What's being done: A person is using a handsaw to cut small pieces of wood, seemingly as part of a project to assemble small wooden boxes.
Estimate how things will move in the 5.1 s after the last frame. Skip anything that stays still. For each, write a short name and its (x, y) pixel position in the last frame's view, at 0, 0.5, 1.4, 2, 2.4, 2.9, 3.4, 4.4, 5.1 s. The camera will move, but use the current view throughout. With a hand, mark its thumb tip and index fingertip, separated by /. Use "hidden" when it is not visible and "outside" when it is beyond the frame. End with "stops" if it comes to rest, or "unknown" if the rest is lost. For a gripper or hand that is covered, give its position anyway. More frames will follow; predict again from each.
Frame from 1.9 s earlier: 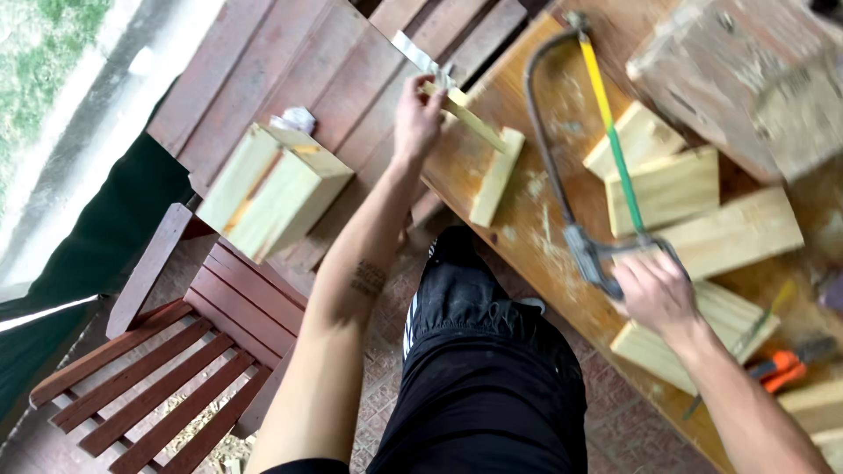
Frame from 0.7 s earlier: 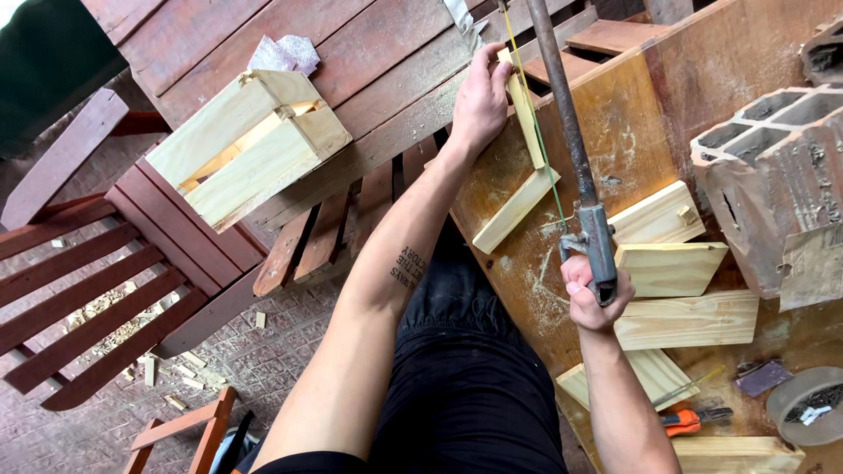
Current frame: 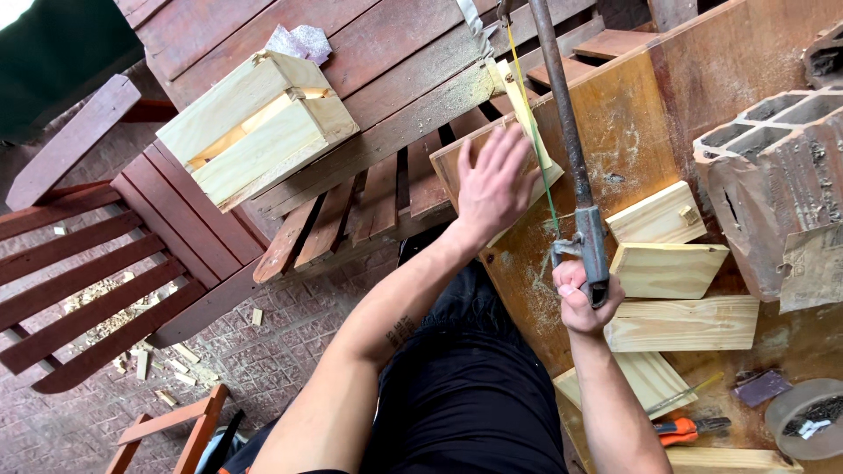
hacksaw with yellow-green blade: (553, 132) (583, 129) (564, 74) (560, 111) (545, 86) (566, 95) (556, 88) stops
thin wooden strip with a knot: (522, 111) (524, 111) (528, 74) (531, 91) (530, 88) (532, 79) (533, 91) (529, 84) (533, 79)
left hand: (535, 168)/(521, 130) (556, 164)/(541, 139) (538, 149)/(549, 131) (543, 150)/(554, 137) (542, 149)/(556, 135) (542, 147)/(557, 134) (539, 147)/(554, 137) (544, 149)/(554, 137) (546, 147)/(560, 130)
right hand: (560, 282)/(573, 284) (598, 286)/(609, 288) (580, 130)/(586, 154) (550, 135)/(576, 162) (534, 120)/(555, 151) (556, 140)/(567, 168) (534, 99)/(554, 133) (541, 126)/(559, 151) (541, 132)/(556, 156)

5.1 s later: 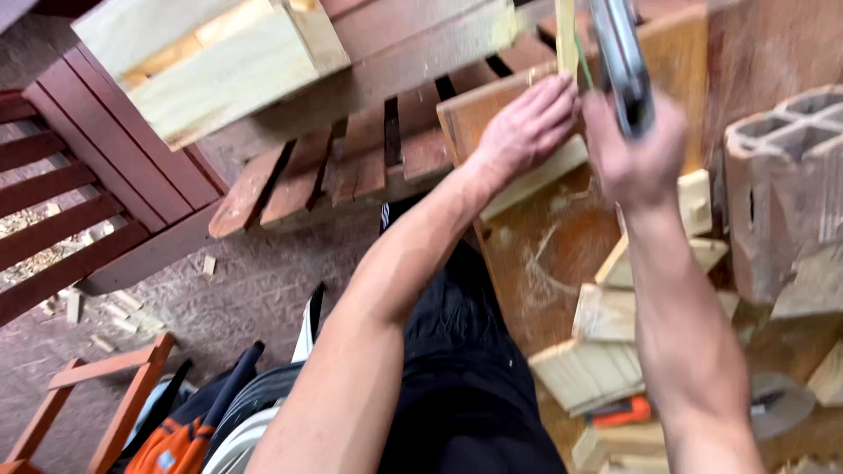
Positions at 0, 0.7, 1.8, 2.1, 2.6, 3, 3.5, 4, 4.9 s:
hacksaw with yellow-green blade: (609, 46) (627, 88) (612, 69) (627, 107) (655, 103) (667, 83) (642, 58) (609, 40) (704, 115)
thin wooden strip with a knot: (566, 37) (565, 41) (568, 53) (569, 50) (573, 58) (570, 51) stops
left hand: (566, 121)/(585, 103) (563, 122)/(576, 110) (564, 125)/(579, 116) (565, 124)/(578, 113) (566, 128)/(584, 115) (567, 128)/(581, 118) (561, 121)/(578, 109) (565, 134)/(581, 120) (565, 123)/(579, 114)
right hand: (584, 103)/(596, 135) (617, 188)/(615, 208) (599, 129)/(612, 173) (613, 211)/(620, 230) (635, 149)/(627, 190) (644, 104)/(650, 145) (614, 96)/(635, 147) (595, 80)/(596, 117) (726, 234)/(710, 285)

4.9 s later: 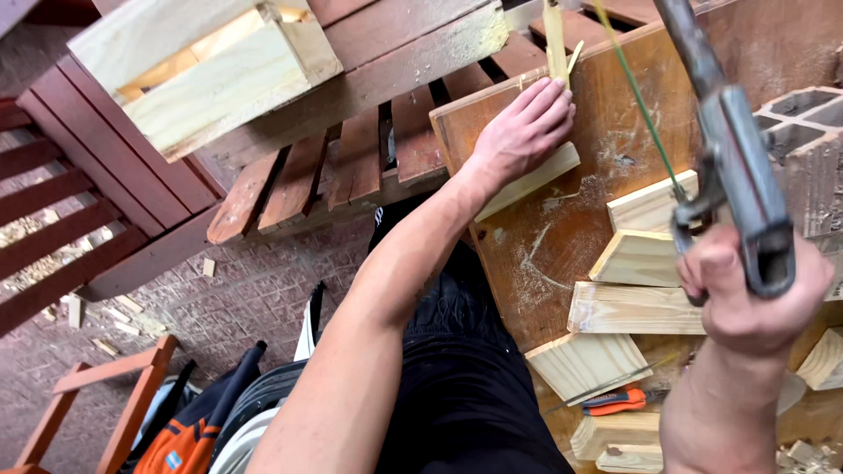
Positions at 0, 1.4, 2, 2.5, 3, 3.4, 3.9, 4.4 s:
hacksaw with yellow-green blade: (692, 112) (591, 181) stops
thin wooden strip with a knot: (556, 47) (602, 180) (592, 198) (620, 347) (609, 392) (592, 373) (567, 344) (568, 346)
small wood sliver: (574, 57) (559, 190) (630, 274) (689, 336) stops
left hand: (557, 122)/(570, 112) (553, 213)/(567, 182) (546, 236)/(563, 208) (593, 353)/(567, 351) (569, 392)/(595, 379) (562, 376)/(563, 365) (541, 358)/(534, 347) (548, 343)/(545, 340)
right hand: (712, 232)/(698, 281) (578, 215)/(561, 189) (651, 299)/(642, 287) (643, 398)/(634, 372) (609, 394)/(598, 392) (588, 372)/(582, 377) (561, 334)/(556, 338) (560, 337)/(549, 336)

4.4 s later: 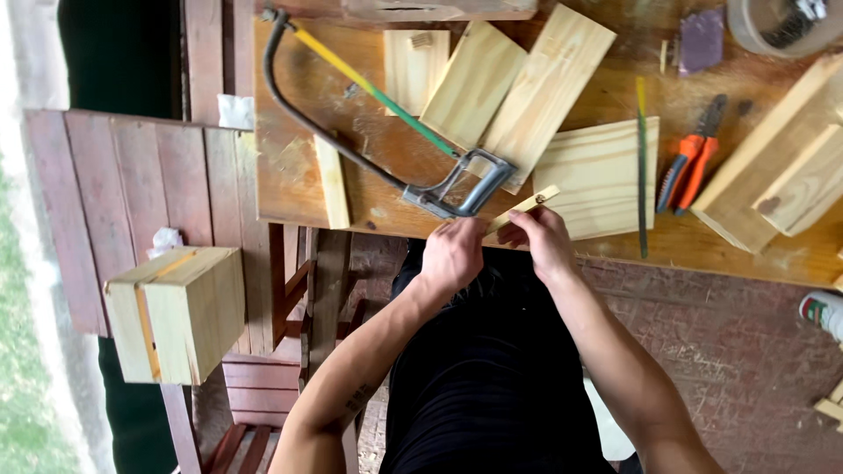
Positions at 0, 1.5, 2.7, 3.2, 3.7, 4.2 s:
thin wooden strip with a knot: (518, 211) outside (833, 165) (832, 165) (831, 170) outside
small pine board with a dark knot: (803, 184) outside outside outside outside outside
left hand: (484, 231)/(487, 231) (817, 170)/(830, 141) (811, 168)/(835, 160) (818, 171)/(832, 160) (819, 175)/outside (842, 178)/outside
right hand: (509, 212)/(511, 220) (831, 174)/outside outside outside outside outside

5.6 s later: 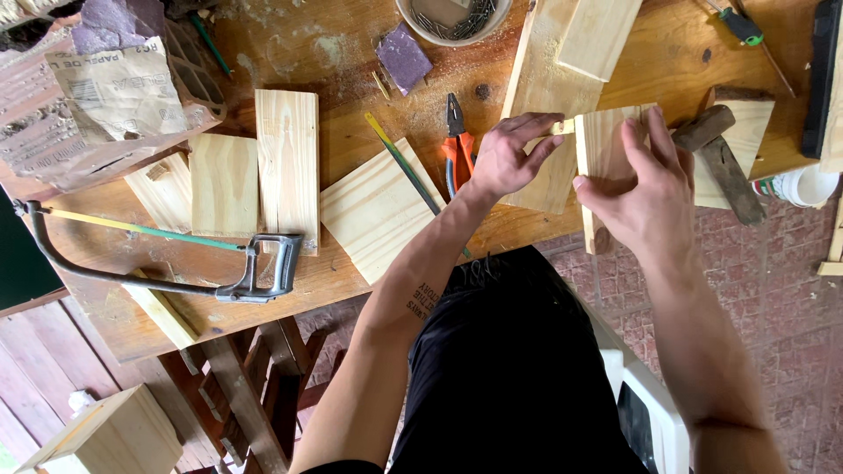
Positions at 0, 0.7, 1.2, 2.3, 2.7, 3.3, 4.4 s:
hacksaw with yellow-green blade: (155, 254) (155, 254) (155, 254) (70, 259) (66, 262) (59, 266) (69, 272)
thin wooden strip with a knot: (556, 128) (401, 181) (194, 260) (135, 248) (130, 252) (120, 254) (127, 252)
small pine board with a dark knot: (618, 174) (552, 173) (552, 173) hidden hidden hidden hidden
left hand: (562, 140)/(563, 121) (407, 195)/(410, 194) (201, 271)/(195, 256) (142, 251)/(142, 251) (135, 255)/(125, 257) (127, 257)/(140, 269) (130, 252)/(143, 266)
right hand: (579, 187)/(630, 121) (463, 221)/(459, 205) (343, 259)/(326, 237) (208, 248)/(213, 237) (193, 248)/(196, 239) (184, 250)/(186, 245) (177, 261)/(191, 251)

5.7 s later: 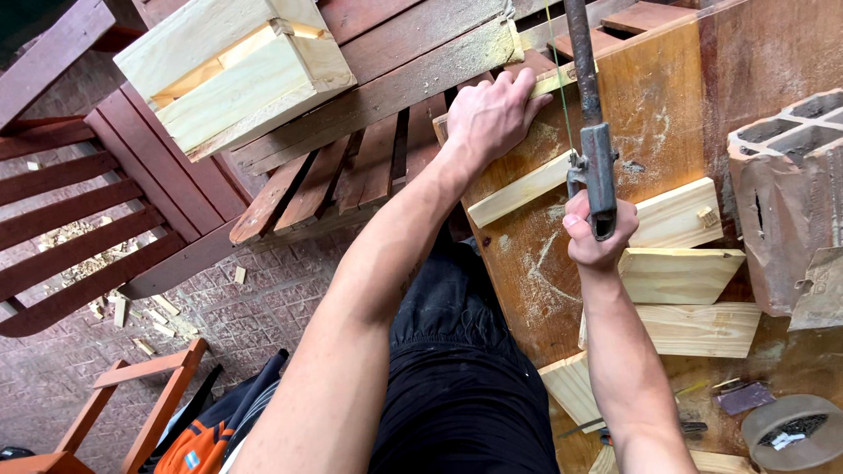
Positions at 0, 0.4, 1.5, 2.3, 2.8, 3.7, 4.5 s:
hacksaw with yellow-green blade: (580, 92) (575, 89) (607, 111) (583, 70) (591, 90) (608, 110) (609, 102)
left hand: (548, 94)/(521, 86) (547, 95)/(521, 90) (549, 92)/(530, 78) (553, 93)/(527, 87) (553, 92)/(526, 88) (554, 85)/(530, 74) (553, 95)/(540, 62)
right hand: (568, 216)/(575, 225) (564, 213)/(571, 225) (599, 235)/(600, 239) (568, 136)/(577, 154) (578, 160)/(584, 182) (598, 211)/(610, 229) (603, 218)/(617, 237)

